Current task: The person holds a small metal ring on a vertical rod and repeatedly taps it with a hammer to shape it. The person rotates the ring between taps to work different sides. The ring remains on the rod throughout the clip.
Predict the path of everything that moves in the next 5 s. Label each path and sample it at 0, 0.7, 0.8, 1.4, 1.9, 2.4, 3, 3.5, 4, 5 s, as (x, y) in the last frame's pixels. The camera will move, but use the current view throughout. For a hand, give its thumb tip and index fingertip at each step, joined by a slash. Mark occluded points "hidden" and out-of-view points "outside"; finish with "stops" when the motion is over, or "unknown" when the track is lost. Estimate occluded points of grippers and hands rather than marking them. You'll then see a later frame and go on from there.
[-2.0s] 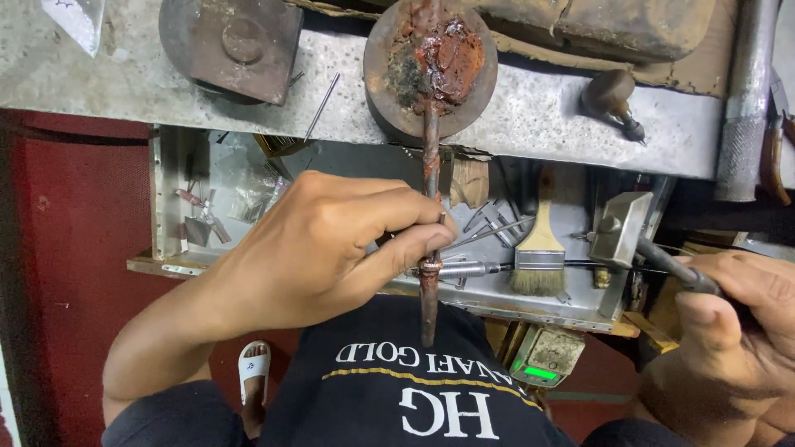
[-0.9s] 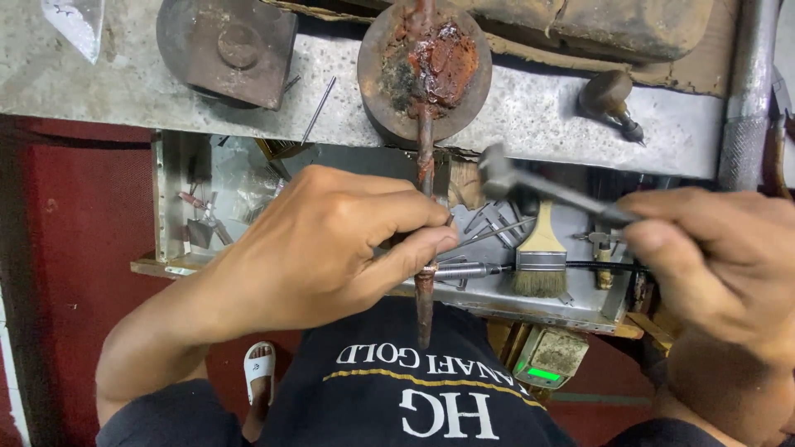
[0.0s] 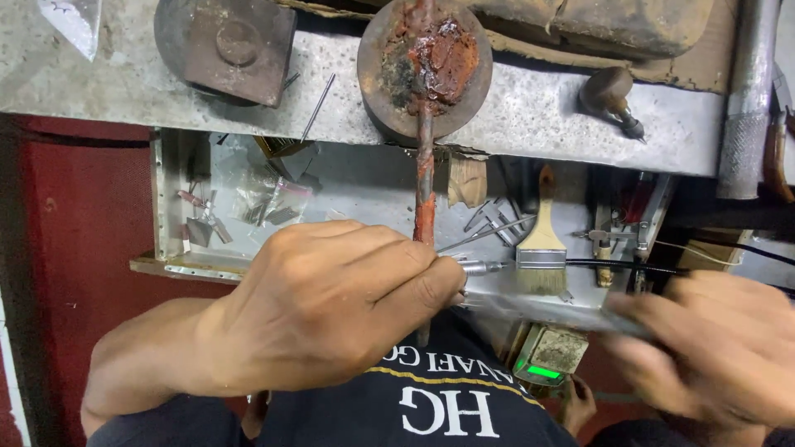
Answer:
small steel hammer with dark handle: (553, 315) (665, 298) (653, 293) (626, 272) (520, 312) (589, 307) (581, 277) (574, 273) (570, 306) (609, 294)
thin metal punch: hidden (425, 238) (425, 232) (422, 225) (427, 229) (432, 234) (430, 228) (434, 233) (450, 282) (439, 218)
left hand: (441, 261)/(428, 281) (430, 255)/(427, 243) (427, 252)/(427, 239) (424, 245)/(430, 231) (427, 256)/(426, 276) (434, 252)/(433, 241) (431, 252)/(434, 235) (434, 254)/(435, 239) (452, 270)/(423, 277) (443, 237)/(442, 225)
right hand: (634, 357)/(620, 297) (709, 339)/(672, 291) (706, 331)/(671, 283) (680, 307)/(656, 276) (615, 379)/(616, 309) (663, 350)/(651, 299) (646, 316)/(645, 269) (644, 314)/(640, 268) (646, 346)/(633, 288) (669, 332)/(645, 293)

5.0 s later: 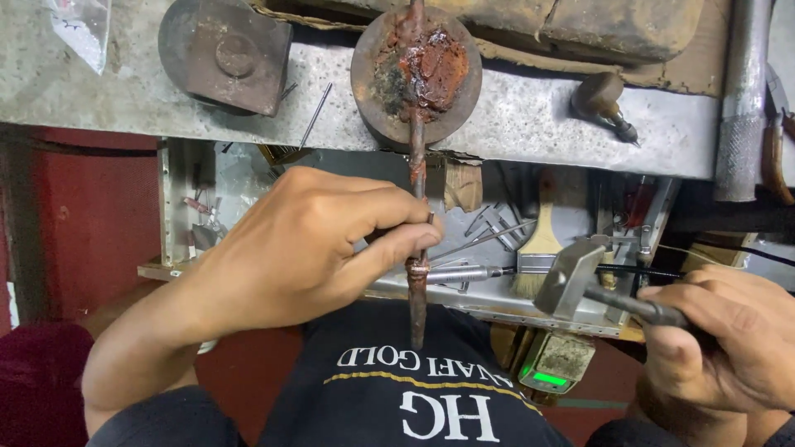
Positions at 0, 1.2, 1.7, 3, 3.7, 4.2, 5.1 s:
small steel hammer with dark handle: (605, 297) (552, 206) (534, 241) (618, 262) (585, 236) (536, 175) (583, 316)
thin metal punch: (430, 221) (444, 222) (451, 246) (433, 224) (436, 220) (440, 218) (457, 288)
left hand: (433, 239)/(433, 228) (446, 239)/(432, 241) (450, 261)/(423, 260) (433, 241)/(428, 236) (438, 238)/(428, 241) (450, 239)/(429, 245) (452, 276)/(423, 282)
right hand: (664, 335)/(642, 296) (617, 239)/(612, 233) (612, 272)/(610, 255) (669, 287)/(644, 294) (640, 273)/(632, 258) (604, 199)/(602, 209) (630, 334)/(617, 297)

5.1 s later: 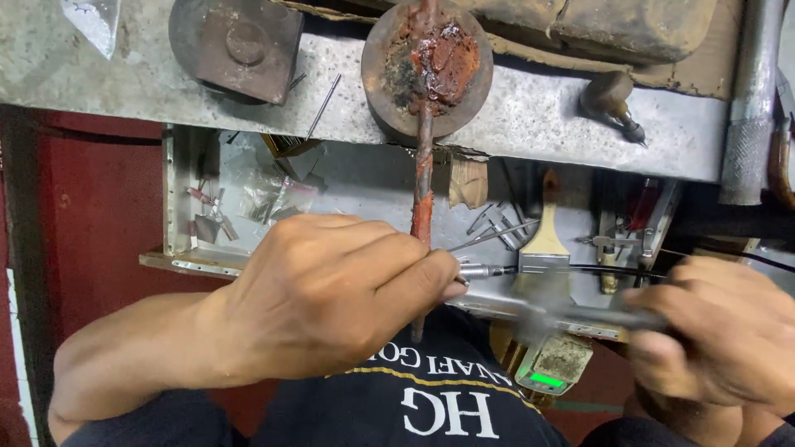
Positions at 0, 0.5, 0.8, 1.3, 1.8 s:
small steel hammer with dark handle: (584, 314) (572, 324) (713, 312) (651, 271) (625, 266)
thin metal punch: (460, 282) (455, 293) (431, 239) (426, 226) (430, 227)
left hand: (455, 269)/(425, 276) (448, 283)/(431, 273) (437, 257)/(430, 245) (428, 245)/(422, 238) (429, 246)/(422, 240)
right hand: (631, 333)/(619, 296) (632, 358)/(628, 311) (745, 345)/(707, 306) (689, 298)/(659, 275) (674, 288)/(646, 269)

